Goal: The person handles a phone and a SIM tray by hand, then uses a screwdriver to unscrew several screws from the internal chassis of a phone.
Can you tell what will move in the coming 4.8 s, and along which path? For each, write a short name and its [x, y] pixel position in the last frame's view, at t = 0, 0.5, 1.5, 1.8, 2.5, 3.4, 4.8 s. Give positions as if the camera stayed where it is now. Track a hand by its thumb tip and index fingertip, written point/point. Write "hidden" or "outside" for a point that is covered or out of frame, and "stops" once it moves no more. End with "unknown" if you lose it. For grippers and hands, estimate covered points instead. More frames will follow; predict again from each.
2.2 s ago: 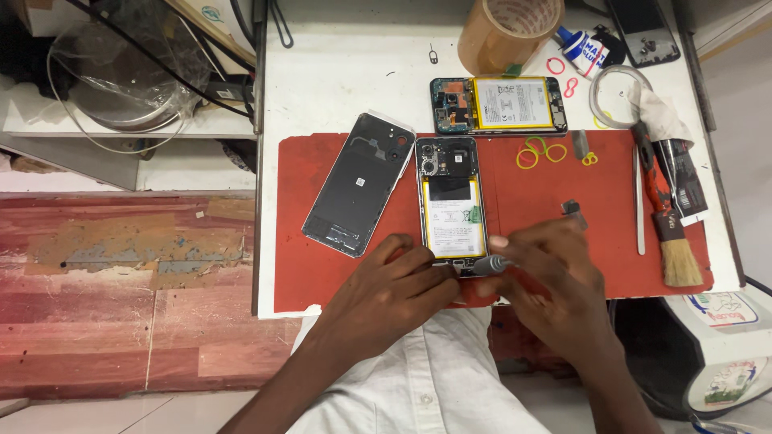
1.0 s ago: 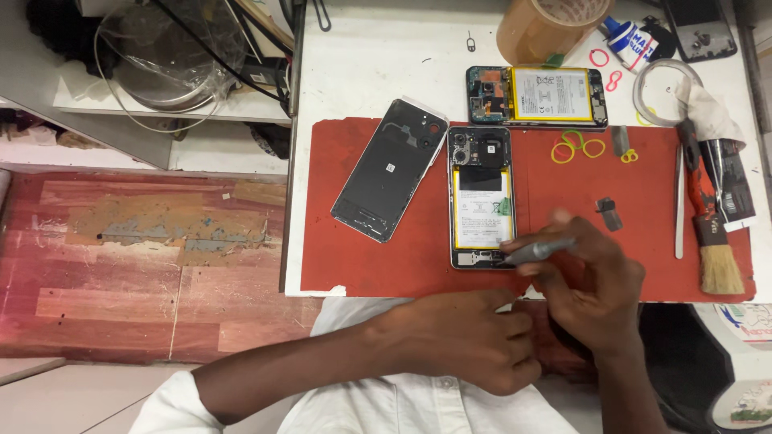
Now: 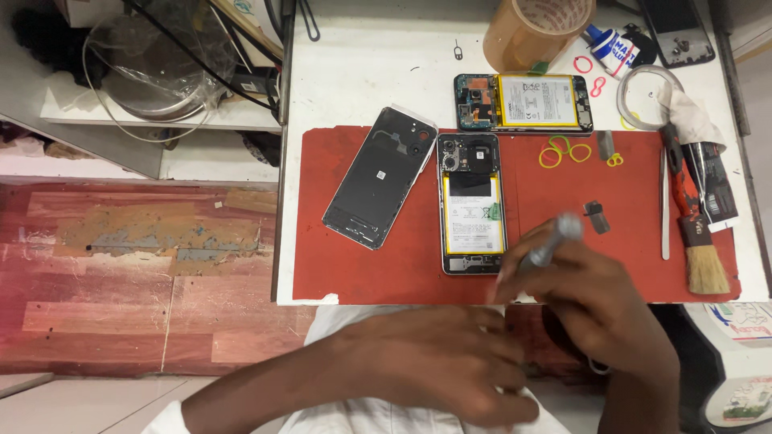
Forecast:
silver precision screwdriver: [546, 247] [527, 224] [520, 227] [524, 226] [531, 224] [525, 235] [488, 260]
left hand: [488, 415]/[503, 404] [456, 261]/[452, 257] [456, 259]/[453, 259] [457, 259]/[454, 257] [460, 261]/[459, 258] [424, 242]/[427, 249] [433, 254]/[433, 254]
right hand: [551, 303]/[505, 287] [517, 235]/[591, 162] [505, 237]/[580, 166] [508, 238]/[585, 168] [519, 235]/[588, 170] [508, 248]/[557, 180] [506, 273]/[494, 239]

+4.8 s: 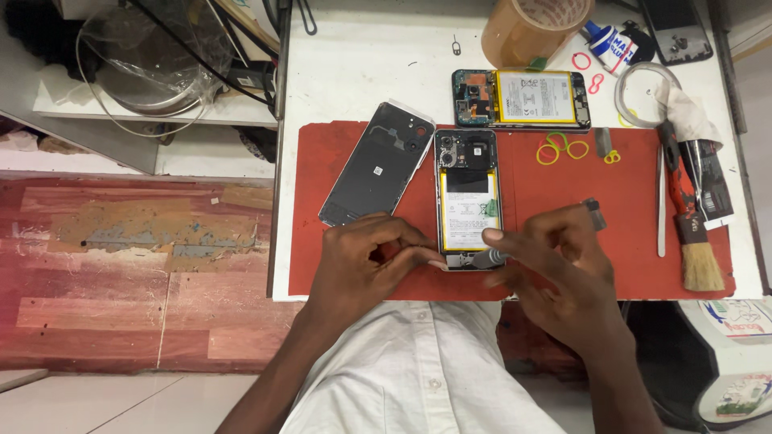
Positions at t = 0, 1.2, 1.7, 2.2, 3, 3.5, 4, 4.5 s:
silver precision screwdriver: [485, 258] [515, 245] [494, 240] stops
left hand: [430, 252]/[430, 252] [434, 262]/[427, 259] [432, 262]/[423, 257] [433, 262]/[428, 260] [421, 241]/[418, 236] stops
right hand: [502, 271]/[491, 236] [511, 246]/[553, 208] [490, 247]/[541, 193] [493, 246]/[545, 191] [492, 240]/[530, 184] stops

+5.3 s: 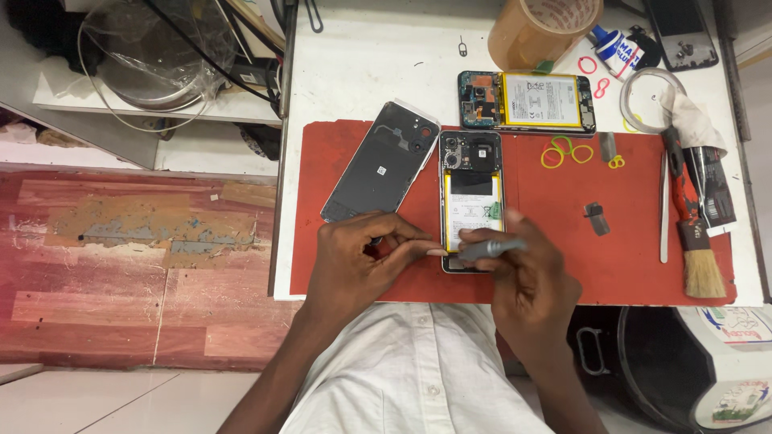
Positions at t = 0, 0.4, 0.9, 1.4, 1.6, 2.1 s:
silver precision screwdriver: [485, 250] [458, 260] [466, 255] [466, 254] [492, 250] [492, 253]
left hand: [431, 245]/[423, 241] [413, 234]/[421, 238] [416, 241]/[417, 237] stops
right hand: [497, 249]/[511, 209] [496, 267]/[458, 243] [502, 259]/[470, 228] [491, 251]/[469, 218] [504, 255]/[516, 204] [499, 257]/[521, 208]

